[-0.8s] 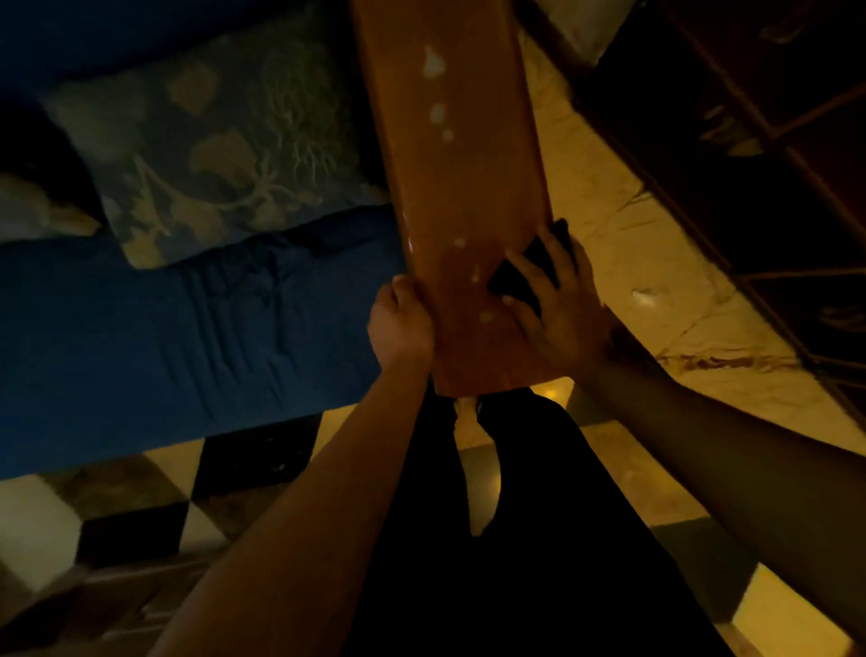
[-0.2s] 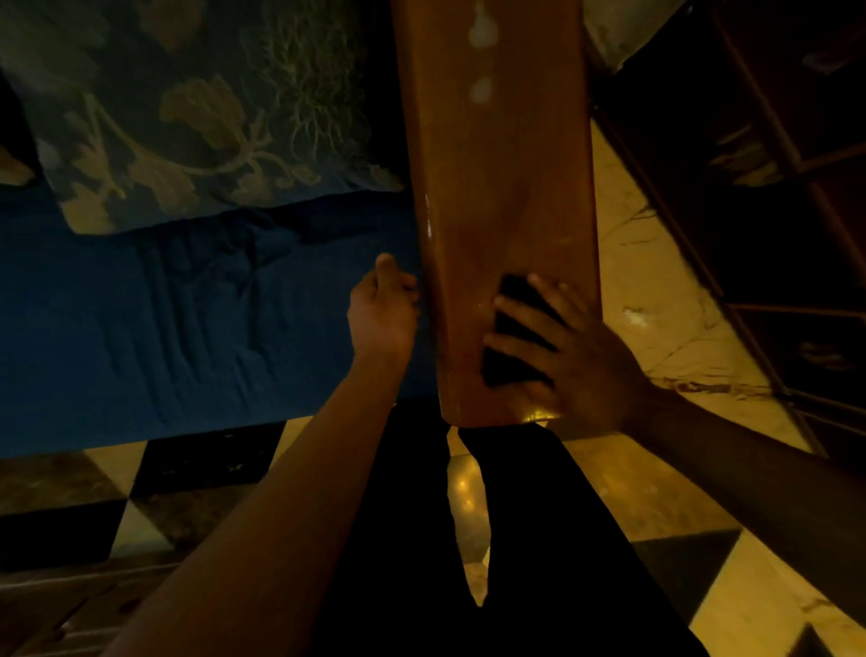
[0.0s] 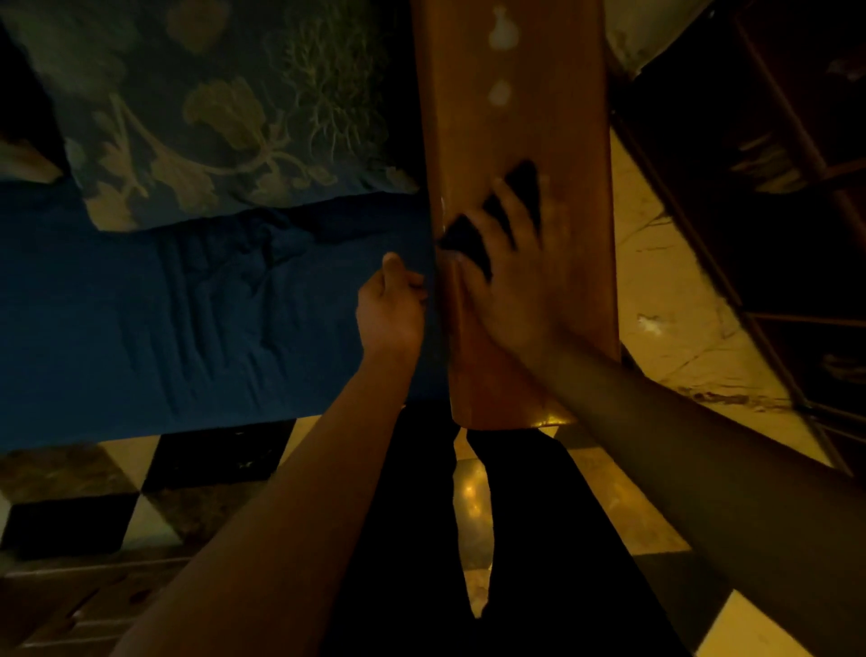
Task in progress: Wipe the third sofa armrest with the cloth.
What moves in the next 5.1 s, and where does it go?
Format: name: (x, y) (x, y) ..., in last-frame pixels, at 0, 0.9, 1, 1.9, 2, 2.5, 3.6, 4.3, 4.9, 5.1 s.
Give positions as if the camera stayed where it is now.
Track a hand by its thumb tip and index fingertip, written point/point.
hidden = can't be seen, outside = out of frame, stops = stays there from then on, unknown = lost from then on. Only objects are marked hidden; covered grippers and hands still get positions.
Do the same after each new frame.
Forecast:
dark blue cloth: (498, 224) (592, 172) (567, 230) outside outside outside outside (593, 97) (504, 469) (584, 531)
left hand: (384, 252)/(422, 283) (405, 201)/(420, 223) (401, 182)/(415, 205) outside/(417, 23) outside outside outside (414, 270)/(457, 296) (471, 498)/(489, 452) (542, 577)/(549, 531)
right hand: (462, 253)/(469, 203) (577, 166)/(608, 124) (525, 253)/(546, 193) outside outside outside outside (544, 100)/(551, 32) (523, 476)/(490, 459) (561, 559)/(544, 539)

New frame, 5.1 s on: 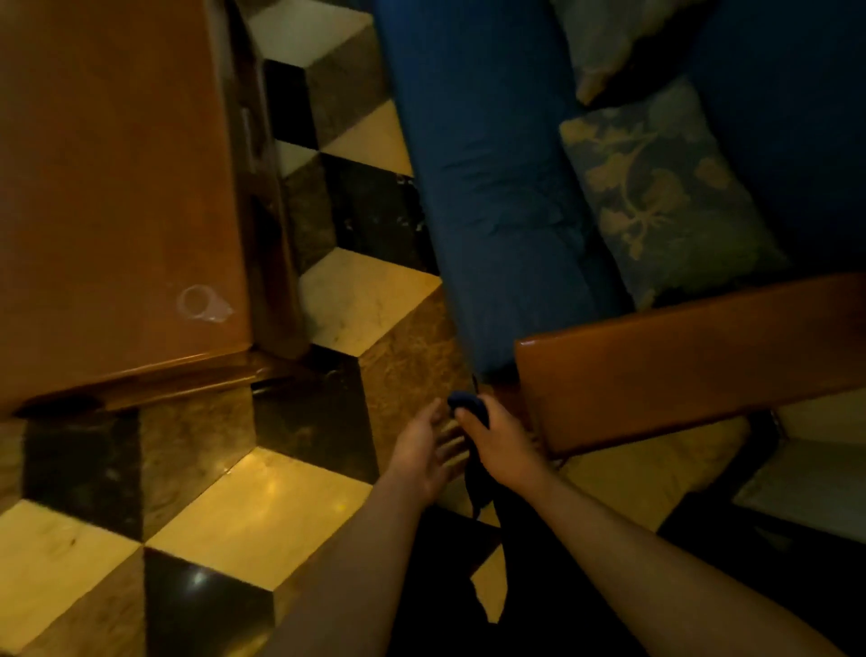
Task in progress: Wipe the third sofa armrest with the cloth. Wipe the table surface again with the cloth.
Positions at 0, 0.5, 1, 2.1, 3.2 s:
dark blue cloth: (471, 431) (308, 461) outside outside outside
left hand: (439, 400)/(454, 413) (288, 465)/(307, 456) outside outside outside
right hand: (453, 413)/(452, 407) (269, 418)/(267, 422) outside outside outside

